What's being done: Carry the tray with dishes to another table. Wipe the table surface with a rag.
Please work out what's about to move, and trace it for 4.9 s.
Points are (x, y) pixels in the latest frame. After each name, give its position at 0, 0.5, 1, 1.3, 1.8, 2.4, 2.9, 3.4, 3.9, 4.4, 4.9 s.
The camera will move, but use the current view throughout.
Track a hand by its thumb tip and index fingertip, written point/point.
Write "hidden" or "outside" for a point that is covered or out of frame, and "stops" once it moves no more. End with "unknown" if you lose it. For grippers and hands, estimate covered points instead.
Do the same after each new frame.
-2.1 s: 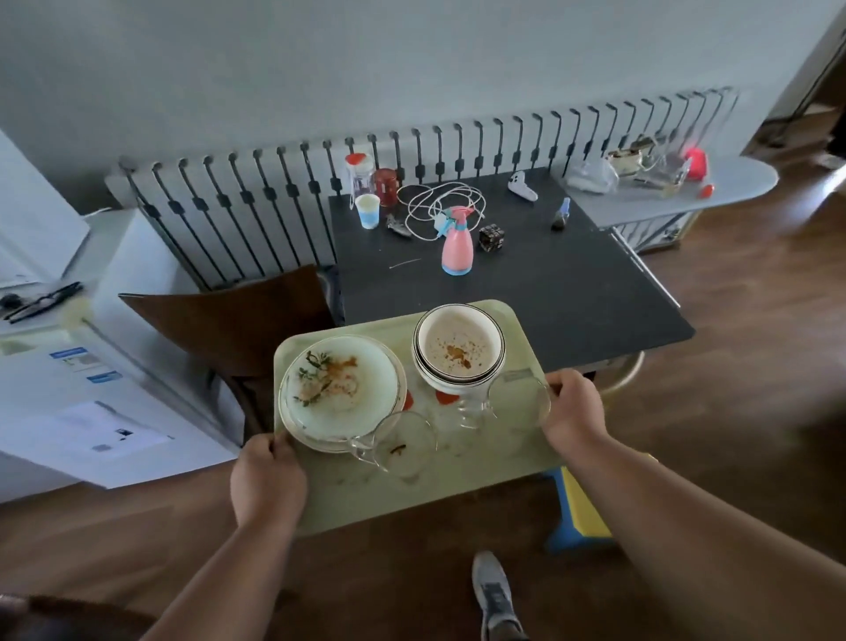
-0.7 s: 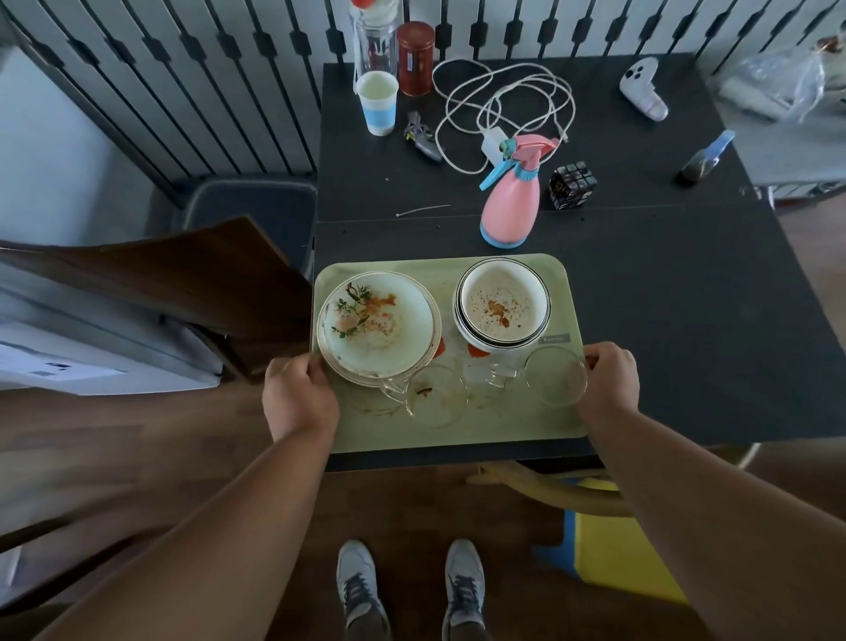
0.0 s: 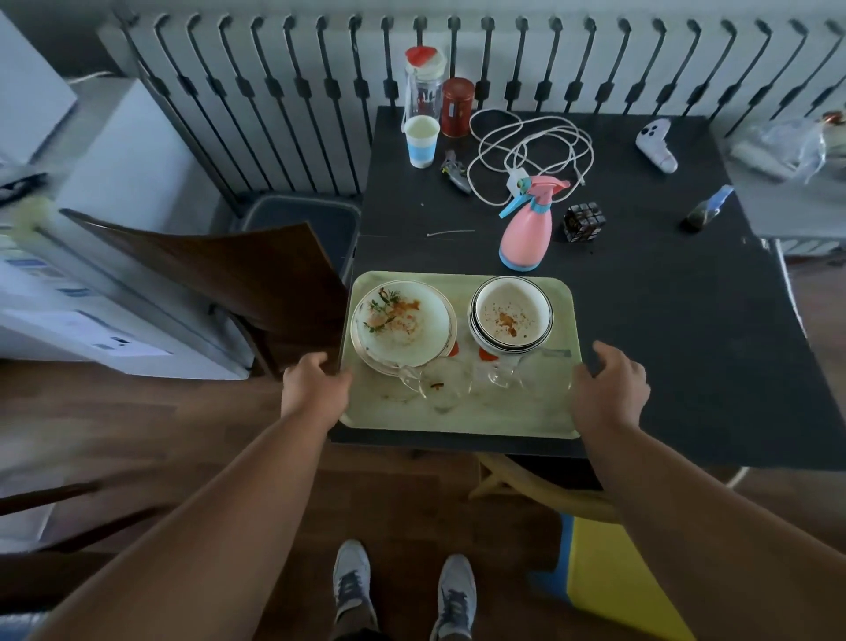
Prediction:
left hand: (352, 359)/(322, 348) (214, 376)/(214, 385) outside unknown
right hand: (584, 368)/(591, 348) (549, 309)/(542, 275) outside outside unknown

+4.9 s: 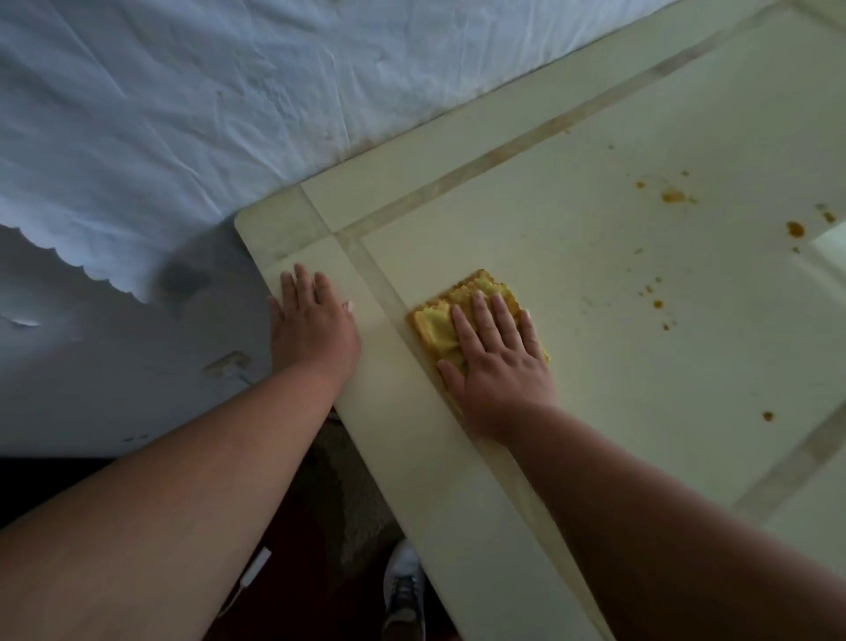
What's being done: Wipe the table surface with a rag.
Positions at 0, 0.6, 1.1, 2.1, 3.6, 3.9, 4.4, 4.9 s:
yellow rag: (477, 334) (675, 558) (674, 534) (487, 204) (753, 462) (828, 510) (778, 463) (677, 331)
left hand: (341, 303)/(312, 275) (505, 465)/(475, 419) (497, 425)/(473, 383) (417, 273)/(396, 240) (633, 417)/(580, 374) (663, 408)/(607, 367) (563, 294)/(515, 278) (535, 260)/(490, 232)
right hand: (441, 357)/(459, 301) (657, 616)/(662, 529) (625, 556)/(633, 481) (443, 194)/(464, 162) (722, 479)/(725, 412) (799, 532)/(796, 458) (745, 484)/(742, 419) (644, 345)/(643, 293)

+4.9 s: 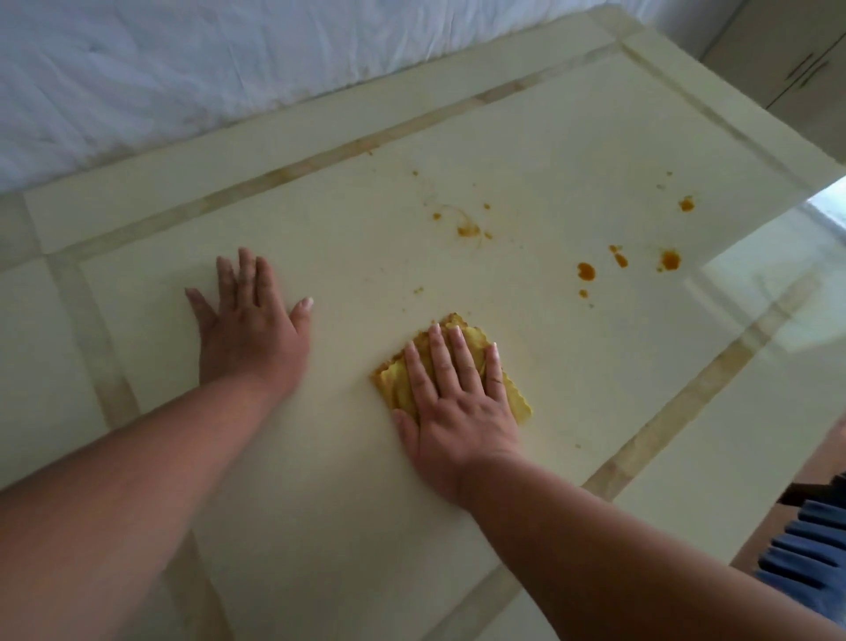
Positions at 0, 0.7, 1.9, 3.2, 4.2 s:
yellow rag: (451, 383) (354, 205) (484, 391) (588, 468) (413, 151)
left hand: (300, 298)/(251, 263) (302, 306)/(263, 271) (301, 299)/(259, 268) (453, 420)/(410, 372) (343, 213)/(303, 193)
right hand: (398, 403)/(413, 340) (304, 206)/(325, 168) (432, 404)/(447, 341) (528, 457)/(561, 400) (370, 156)/(376, 125)

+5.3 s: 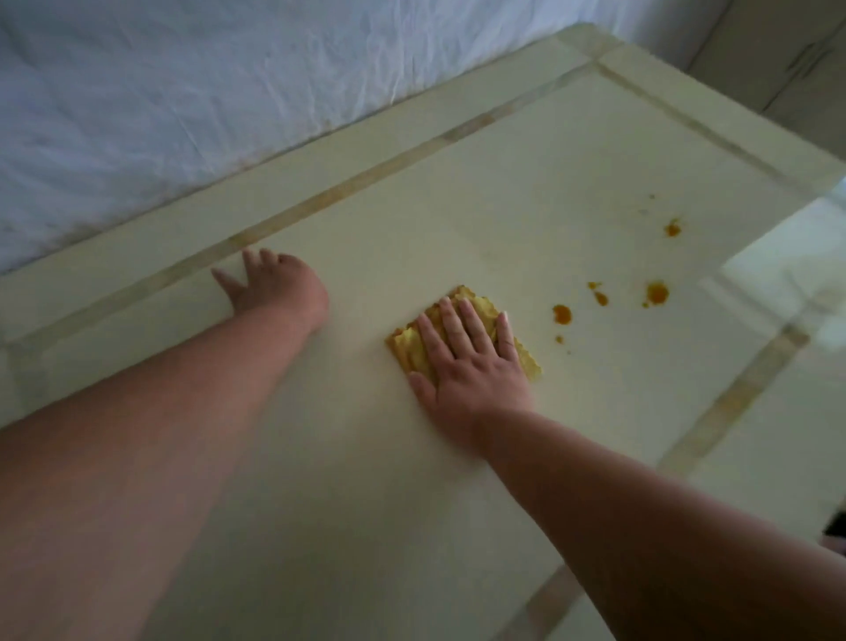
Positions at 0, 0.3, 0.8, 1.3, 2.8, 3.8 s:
yellow rag: (461, 352) (580, 515) (681, 581) (582, 356) (425, 172) (737, 484)
left hand: (301, 279)/(275, 263) (429, 359)/(402, 332) (449, 417)/(412, 376) (383, 283)/(349, 259) (367, 237)/(331, 217) (552, 396)/(525, 341)
right hand: (411, 367)/(424, 310) (518, 529)/(537, 449) (602, 571)/(639, 492) (533, 379)/(537, 319) (385, 179)/(395, 145) (672, 487)/(698, 420)

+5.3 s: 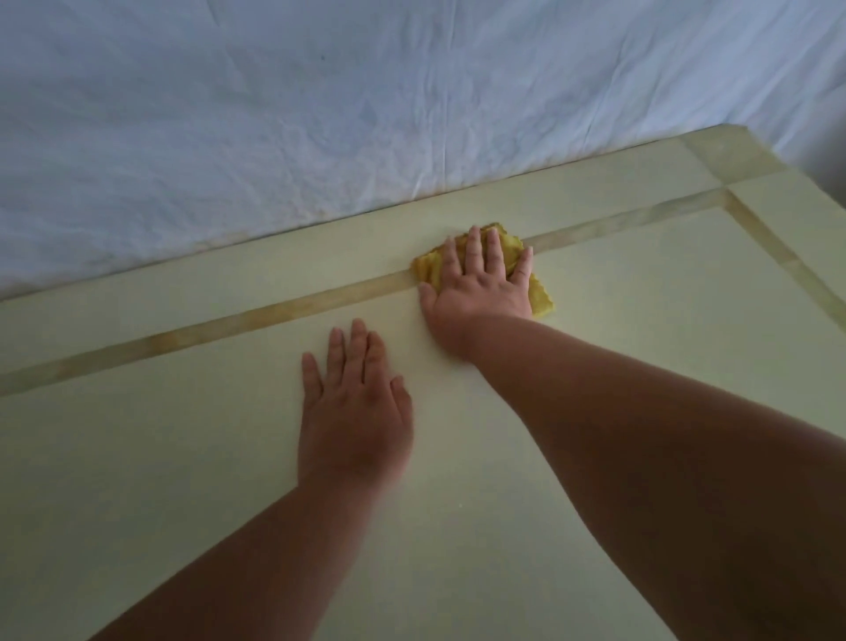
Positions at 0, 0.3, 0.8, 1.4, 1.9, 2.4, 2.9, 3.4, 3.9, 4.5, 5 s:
yellow rag: (482, 279) (481, 282) (571, 533) outside outside (622, 353) (556, 240) (578, 266) (762, 505) outside outside
left hand: (393, 379)/(366, 338) (395, 378)/(368, 332) (390, 411)/(367, 358) outside/(527, 572) (523, 431)/(489, 377) (510, 361)/(466, 319) (509, 360)/(468, 316) (512, 358)/(469, 317) (512, 360)/(464, 324) (764, 568)/(697, 478) (639, 370)/(604, 330)
right hand: (427, 279)/(455, 235) (426, 285)/(453, 240) (498, 533)/(537, 451) outside (659, 628)/(711, 543) (561, 353)/(583, 298) (508, 239)/(529, 199) (528, 268)/(549, 224) (687, 507)/(708, 427) outside outside

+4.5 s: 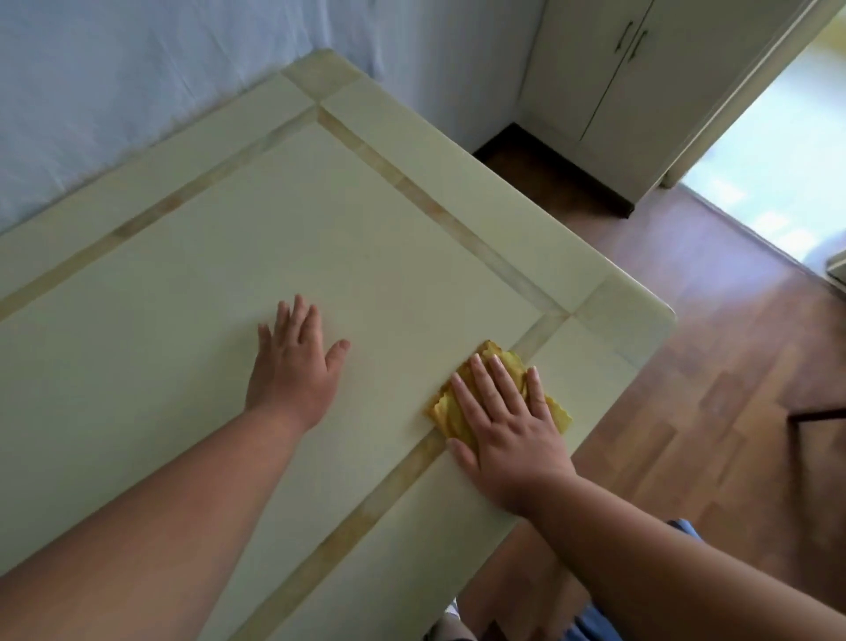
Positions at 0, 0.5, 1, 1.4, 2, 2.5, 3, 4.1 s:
yellow rag: (497, 407) (433, 323) (347, 211) (301, 153) (338, 172) (481, 274) (551, 315) (367, 139)
left hand: (338, 340)/(306, 310) (268, 259)/(243, 241) (267, 235)/(243, 211) (266, 236)/(245, 213) (267, 232)/(244, 209) (316, 238)/(295, 224) (379, 270)/(353, 247) (373, 278)/(339, 246)
right hand: (451, 433)/(460, 374) (383, 339)/(395, 291) (301, 221)/(315, 183) (255, 157)/(273, 126) (297, 179)/(309, 145) (442, 283)/(452, 240) (506, 330)/(516, 284) (326, 143)/(340, 113)

